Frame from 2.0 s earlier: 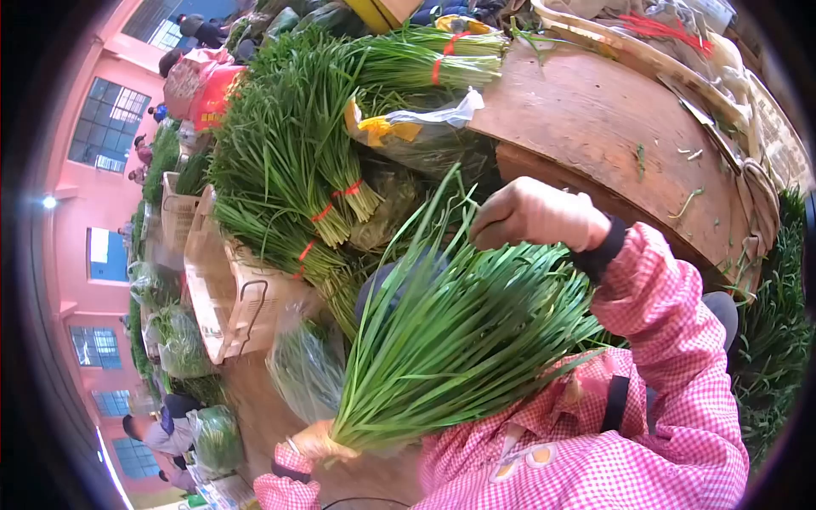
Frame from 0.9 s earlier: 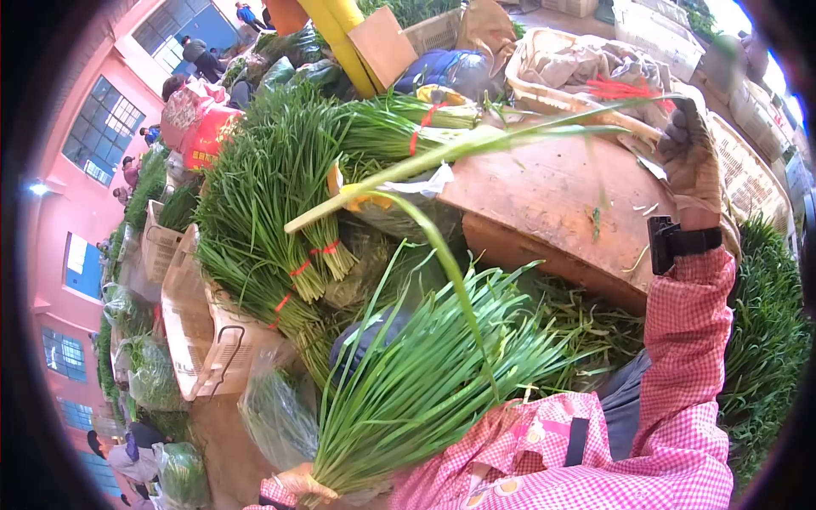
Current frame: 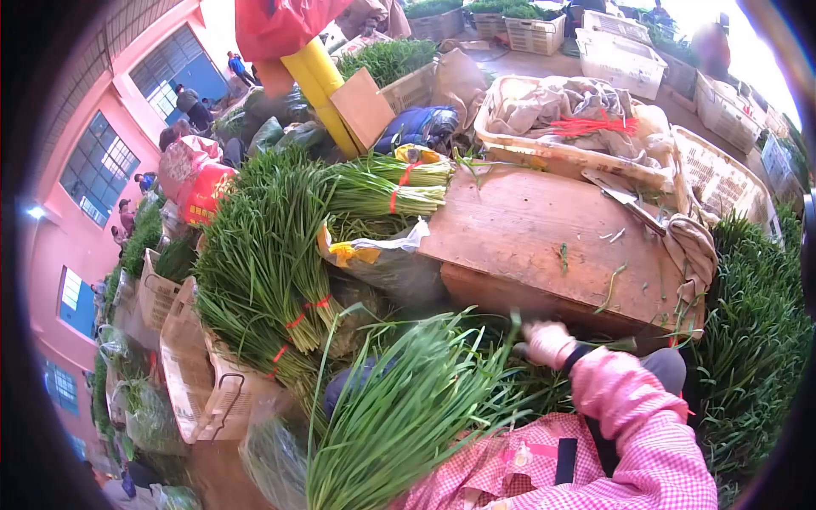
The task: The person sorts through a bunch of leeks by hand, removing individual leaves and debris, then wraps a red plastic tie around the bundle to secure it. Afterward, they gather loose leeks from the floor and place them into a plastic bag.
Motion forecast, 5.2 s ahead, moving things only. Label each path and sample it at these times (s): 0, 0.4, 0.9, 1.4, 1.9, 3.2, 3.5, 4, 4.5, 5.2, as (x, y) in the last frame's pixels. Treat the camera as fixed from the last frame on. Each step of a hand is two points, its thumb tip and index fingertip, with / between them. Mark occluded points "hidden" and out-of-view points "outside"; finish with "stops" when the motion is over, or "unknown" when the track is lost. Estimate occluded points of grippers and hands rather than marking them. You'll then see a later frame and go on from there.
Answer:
large untied bunch of green leeks: (395, 421) (388, 397) (386, 392) (392, 396) (387, 397) (386, 401) (386, 402) (389, 403) (380, 411) (381, 416)
left hand: (380, 421)/(380, 399) outside/(360, 501) (366, 505)/(364, 485) outside/(363, 498) outside/(361, 497) outside/(362, 499) outside/(361, 500) outside/(369, 499) outside/(370, 501) outside/(374, 506)
right hand: (523, 354)/(527, 347) (499, 428)/(488, 422) (459, 439)/(446, 420) (501, 351)/(496, 349) (457, 412)/(440, 393) (440, 418)/(438, 403) (432, 450)/(429, 445) (447, 440)/(446, 436) (437, 502)/(420, 494) (467, 475)/(459, 468)

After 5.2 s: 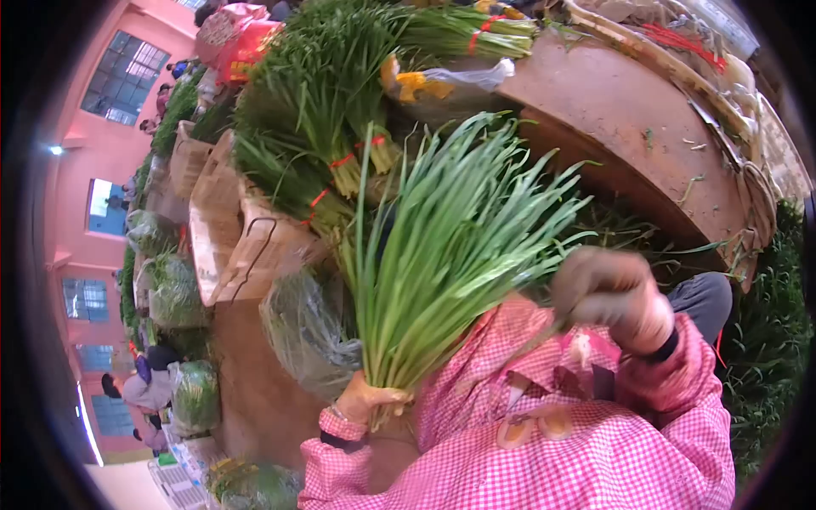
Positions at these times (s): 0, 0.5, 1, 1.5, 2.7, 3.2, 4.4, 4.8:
large untied bunch of green leeks: (440, 252) (448, 243) (452, 235) (449, 245) (444, 253) (444, 252) (450, 266) (436, 251)
left hand: (405, 394)/(408, 372) (407, 390)/(400, 364) (412, 389)/(407, 360) (394, 394)/(390, 367) (397, 394)/(391, 369) (395, 394)/(390, 371) (395, 401)/(389, 375) (397, 400)/(394, 378)
right hand: (572, 325)/(564, 313) (526, 240)/(538, 233) (559, 263)/(556, 240) (595, 252)/(596, 210) (535, 290)/(527, 279) (528, 298)/(523, 288) (358, 438)/(338, 426) (431, 325)/(426, 310)

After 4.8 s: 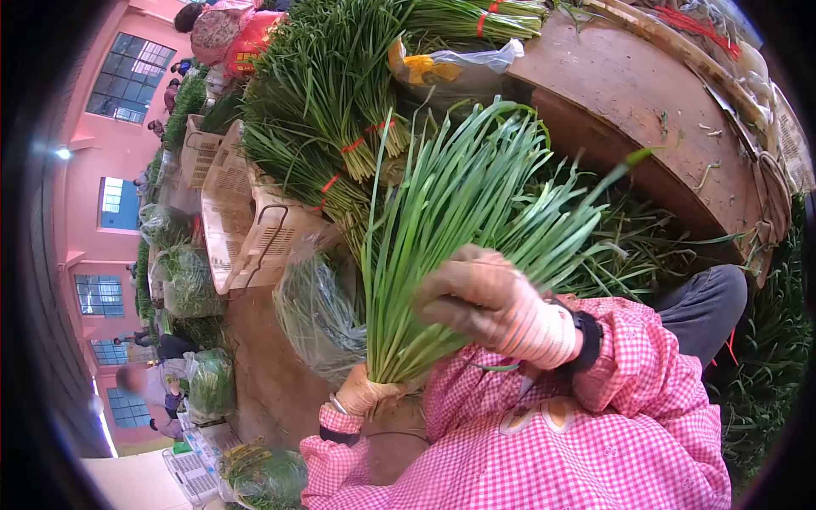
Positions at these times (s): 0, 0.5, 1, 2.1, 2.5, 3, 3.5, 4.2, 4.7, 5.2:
large untied bunch of green leeks: (446, 236) (459, 230) (460, 231) (469, 240) (472, 246) (472, 240) (472, 232) (452, 243) (446, 241) (442, 248)
short thin leek stalk: hidden hidden outside (568, 49) stops
single leek leaf: hidden hidden hidden (479, 244) (586, 143) (652, 143) (553, 200) (375, 296) hidden hidden
left hand: (405, 388)/(403, 365) (406, 398)/(407, 373) (416, 386)/(416, 354) (416, 385)/(416, 361) (415, 390)/(417, 361) (411, 393)/(418, 367) stops
right hand: (434, 315)/(429, 299) (422, 438)/(394, 423) outside (490, 283)/(484, 291) (603, 222)/(594, 230) (713, 125)/(695, 118) (359, 239)/(297, 191) (425, 355)/(418, 350) (422, 365)/(419, 355) (428, 352)/(421, 342)

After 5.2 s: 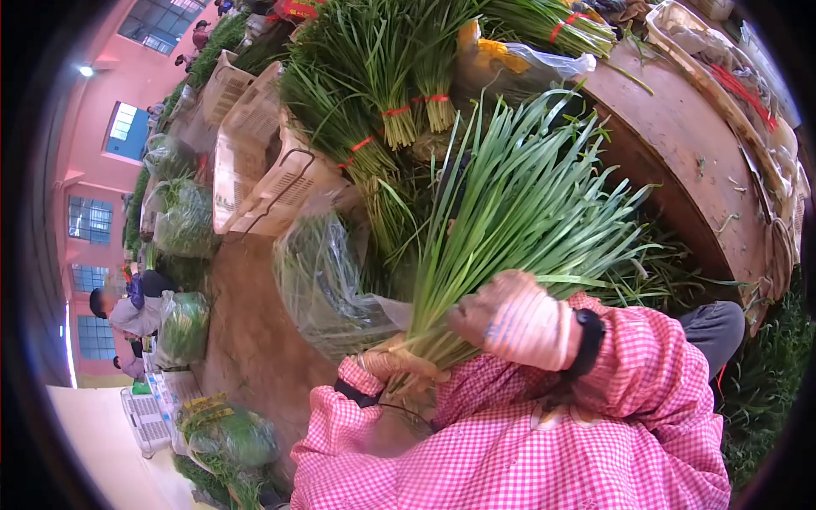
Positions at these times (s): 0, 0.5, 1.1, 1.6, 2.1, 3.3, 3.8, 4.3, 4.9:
large untied bunch of green leeks: (500, 223) (501, 225) (504, 223) (503, 226) (504, 231) (469, 250) (491, 247) (478, 246) (489, 244)
single leek leaf: hidden hidden hidden (544, 290) (675, 225) hidden hidden hidden hidden
left hand: (436, 374)/(452, 343) (432, 357)/(454, 333) (442, 367)/(467, 346) (451, 364)/(475, 344) (418, 376)/(425, 361) (395, 379)/(397, 363) (400, 374)/(401, 356) (399, 375)/(403, 342) (403, 371)/(406, 348)
right hand: (477, 324)/(474, 312) (447, 346)/(457, 339) (453, 373)/(436, 365) (584, 367)/(550, 359) (682, 275)/(691, 253) (621, 218)/(615, 201) (661, 206)/(657, 205) (609, 229)/(609, 217) (663, 205)/(671, 205)

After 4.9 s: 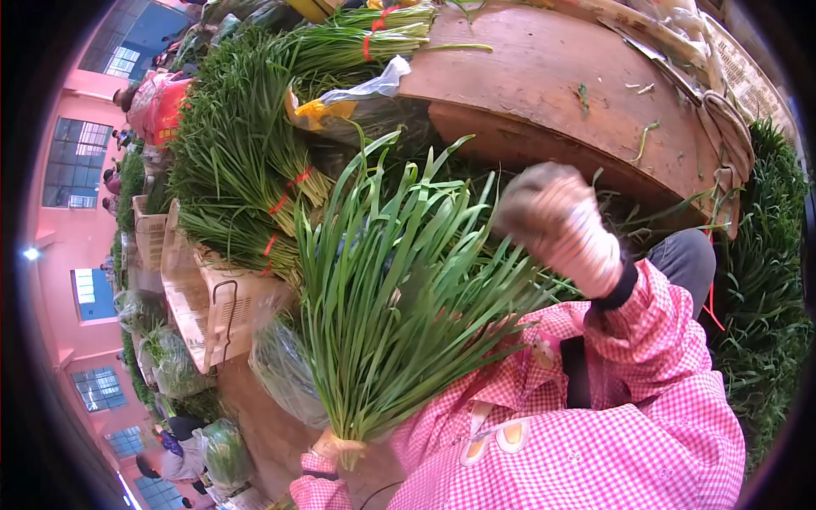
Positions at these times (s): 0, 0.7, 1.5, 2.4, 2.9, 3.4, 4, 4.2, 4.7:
left hand: (366, 445)/(364, 424) (367, 446)/(365, 424) (365, 445)/(365, 425) (364, 448)/(365, 424) (365, 447)/(366, 430) (362, 447)/(361, 427) (361, 444)/(357, 424) (359, 446)/(355, 424) (355, 438)/(347, 421)
right hand: (505, 220)/(519, 211) (484, 287)/(484, 281) (478, 301)/(473, 291) (470, 289)/(447, 281) (480, 283)/(469, 275) (431, 297)/(421, 287) (460, 290)/(445, 277) (440, 310)/(432, 302) (513, 268)/(511, 257)

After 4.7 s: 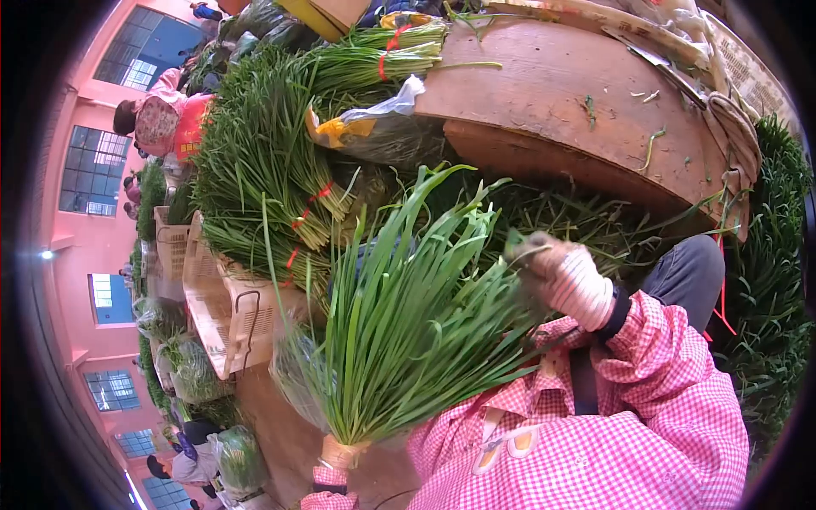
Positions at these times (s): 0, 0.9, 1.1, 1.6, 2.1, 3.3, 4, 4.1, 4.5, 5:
large untied bunch of green leeks: (405, 325) (413, 321) (426, 316) (421, 337) (411, 340) (421, 317) (423, 319) (422, 320) (406, 338) (415, 348)
left hand: (370, 442)/(363, 427) (355, 432)/(351, 420) (359, 431)/(352, 418) (353, 428)/(345, 419) (350, 429)/(343, 414) (387, 452)/(383, 420) (372, 443)/(364, 421) (369, 440)/(360, 419) (365, 439)/(356, 421) (304, 418)/(297, 405)
right hand: (524, 278)/(521, 267) (498, 217)/(498, 215) (525, 203)/(523, 202) (349, 265)/(343, 246) (272, 357)/(271, 353) (526, 256)/(516, 254) (544, 185)/(538, 177) (499, 196)/(488, 183) (400, 302)/(404, 287) (512, 308)/(496, 292)

